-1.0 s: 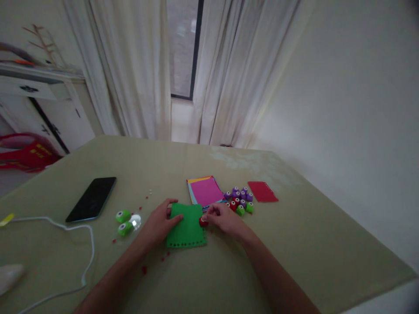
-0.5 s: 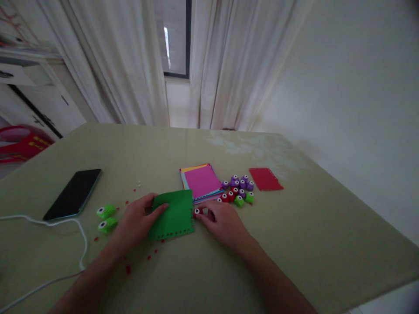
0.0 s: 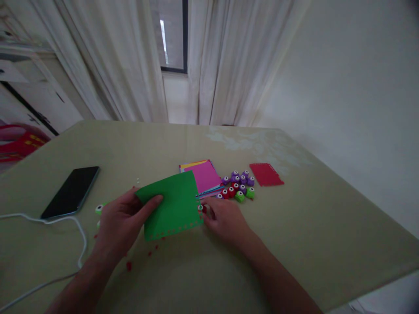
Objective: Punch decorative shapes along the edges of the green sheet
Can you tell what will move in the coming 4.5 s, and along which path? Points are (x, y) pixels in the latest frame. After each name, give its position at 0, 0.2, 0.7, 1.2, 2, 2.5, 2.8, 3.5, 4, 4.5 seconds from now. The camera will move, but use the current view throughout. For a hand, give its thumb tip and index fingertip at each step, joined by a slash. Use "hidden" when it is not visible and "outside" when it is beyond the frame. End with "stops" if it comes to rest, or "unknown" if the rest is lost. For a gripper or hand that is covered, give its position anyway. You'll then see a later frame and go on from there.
green paper sheet: (172, 205) (173, 209) (176, 213) (186, 209) (190, 205) (185, 246) (185, 258) (172, 207) (177, 215) (178, 216)
red craft punch: (202, 208) (206, 205) (212, 199) hidden hidden (206, 202) (206, 202) (206, 202) hidden hidden
green craft punch: (100, 210) (100, 210) (100, 210) (100, 210) (140, 189) (188, 222) (191, 220) (208, 195) (206, 197) (206, 198)
left hand: (162, 195)/(157, 195) (162, 199)/(157, 199) (163, 202)/(157, 199) (160, 192)/(165, 198) (148, 190)/(146, 178) (188, 224)/(189, 214) (189, 224)/(193, 211) (172, 200)/(168, 205) (176, 205)/(172, 207) (178, 206)/(174, 211)
right hand: (201, 213)/(200, 208) (204, 208)/(202, 203) (210, 199)/(210, 198) (204, 197)/(209, 206) (209, 194)/(207, 188) (195, 219)/(190, 210) (189, 229)/(188, 215) (207, 198)/(206, 193) (207, 200)/(205, 198) (204, 201)/(204, 198)

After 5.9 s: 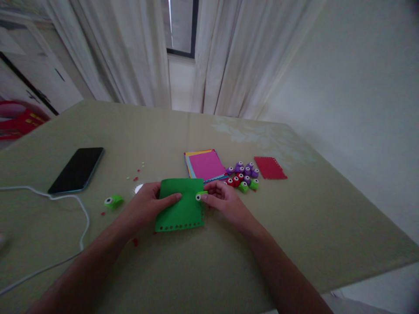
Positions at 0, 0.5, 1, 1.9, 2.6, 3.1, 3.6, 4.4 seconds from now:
left hand: (183, 195)/(179, 198) (182, 196)/(177, 199) (180, 194)/(176, 186) (180, 194)/(175, 184) (180, 194)/(175, 185) (181, 194)/(176, 185) (181, 194)/(176, 186) (181, 193)/(175, 192)
right hand: (199, 196)/(204, 190) (205, 193)/(202, 192) (206, 200)/(200, 192) (203, 201)/(202, 195) (204, 201)/(202, 195) (207, 204)/(204, 195) (205, 203)/(202, 196) (208, 201)/(199, 203)

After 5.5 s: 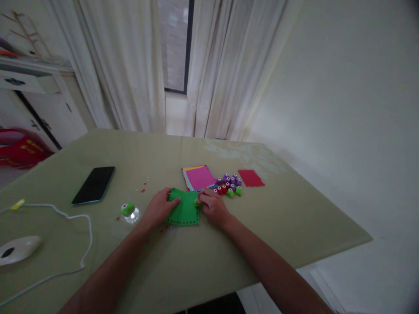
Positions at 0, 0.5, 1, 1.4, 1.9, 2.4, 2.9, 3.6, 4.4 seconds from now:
green paper sheet: (183, 208) (182, 208) (178, 190) (181, 198) (188, 210) (190, 202) (189, 197) (186, 199) (189, 225)
green craft punch: (197, 203) (198, 203) (201, 201) (205, 200) (218, 192) hidden hidden hidden (216, 189)
green craft punch: (128, 209) (128, 209) (128, 209) (128, 209) (128, 209) (128, 209) (143, 207) (167, 203) hidden
left hand: (179, 198)/(176, 194) (176, 198)/(174, 192) (173, 183)/(166, 180) (175, 188)/(167, 181) (184, 199)/(183, 193) (182, 191)/(177, 182) (134, 225)/(145, 212) (172, 205)/(165, 199) (195, 208)/(198, 204)
right hand: (202, 200)/(199, 207) (205, 198)/(201, 194) (200, 204)/(200, 200) (203, 199)/(203, 198) (215, 188)/(216, 187) (204, 194)/(205, 198) (207, 193)/(206, 196) (201, 197)/(205, 192) (193, 207)/(193, 208)

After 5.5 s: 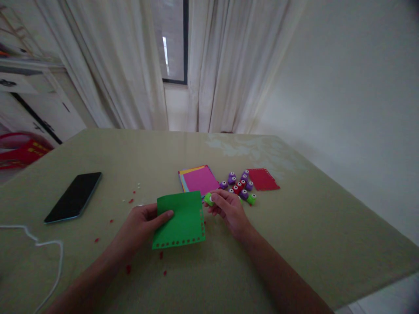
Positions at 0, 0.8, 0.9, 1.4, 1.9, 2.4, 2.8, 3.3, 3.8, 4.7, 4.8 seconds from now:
green paper sheet: (179, 219) (180, 220) (180, 220) (182, 226) (183, 230) stops
green craft punch: (209, 199) (206, 204) (204, 205) (200, 214) (202, 215) (201, 216) stops
left hand: (176, 212)/(176, 213) (175, 212)/(176, 214) (175, 212)/(176, 214) (181, 218)/(181, 219) (177, 220)/(173, 196) (180, 248)/(190, 224) stops
right hand: (212, 194)/(207, 198) (206, 200)/(203, 203) (204, 202)/(202, 204) (197, 213)/(201, 208) (202, 210)/(207, 212) (201, 217)/(201, 212) (200, 215)/(201, 213) stops

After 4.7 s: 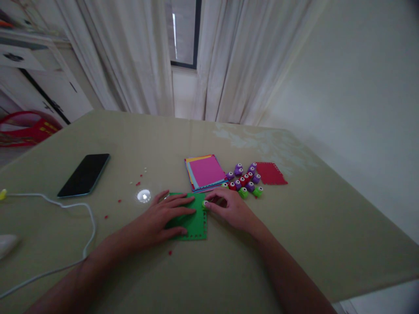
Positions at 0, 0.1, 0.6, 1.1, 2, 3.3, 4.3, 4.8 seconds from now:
right hand: (205, 204)/(205, 202) (205, 203)/(205, 202) (204, 203)/(204, 202) (205, 204)/(205, 200) (211, 205)/(204, 206) (205, 208)/(208, 200) (203, 203)/(213, 203) (203, 208)/(215, 200)

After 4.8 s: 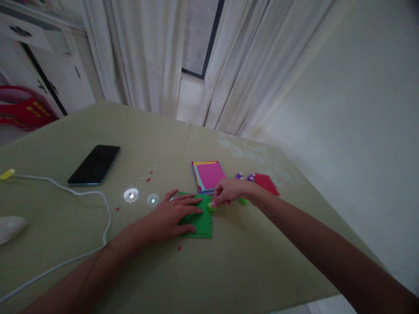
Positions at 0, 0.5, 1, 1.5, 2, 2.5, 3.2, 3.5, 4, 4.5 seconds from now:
green paper sheet: (194, 215) (194, 216) (195, 215) (193, 217) (193, 215) (198, 206) (189, 191) (193, 199) (197, 208) (198, 203)
green craft punch: (212, 207) (211, 208) (212, 207) (212, 208) (225, 199) (229, 197) (229, 195) (225, 196) (237, 197) (252, 198)
left hand: (193, 230)/(204, 214) (193, 231)/(204, 214) (193, 228)/(203, 214) (192, 229)/(202, 212) (187, 212)/(186, 191) (196, 201)/(192, 196) (187, 187)/(183, 189) (191, 194)/(187, 193) (195, 201)/(190, 205) unknown
right hand: (210, 209)/(220, 203) (211, 208)/(219, 203) (212, 207)/(219, 203) (211, 210)/(210, 200) (222, 201)/(224, 198) (225, 190)/(221, 184) (220, 194)/(222, 189) (217, 195)/(219, 186) (228, 189)/(225, 181) (224, 190)/(218, 192)

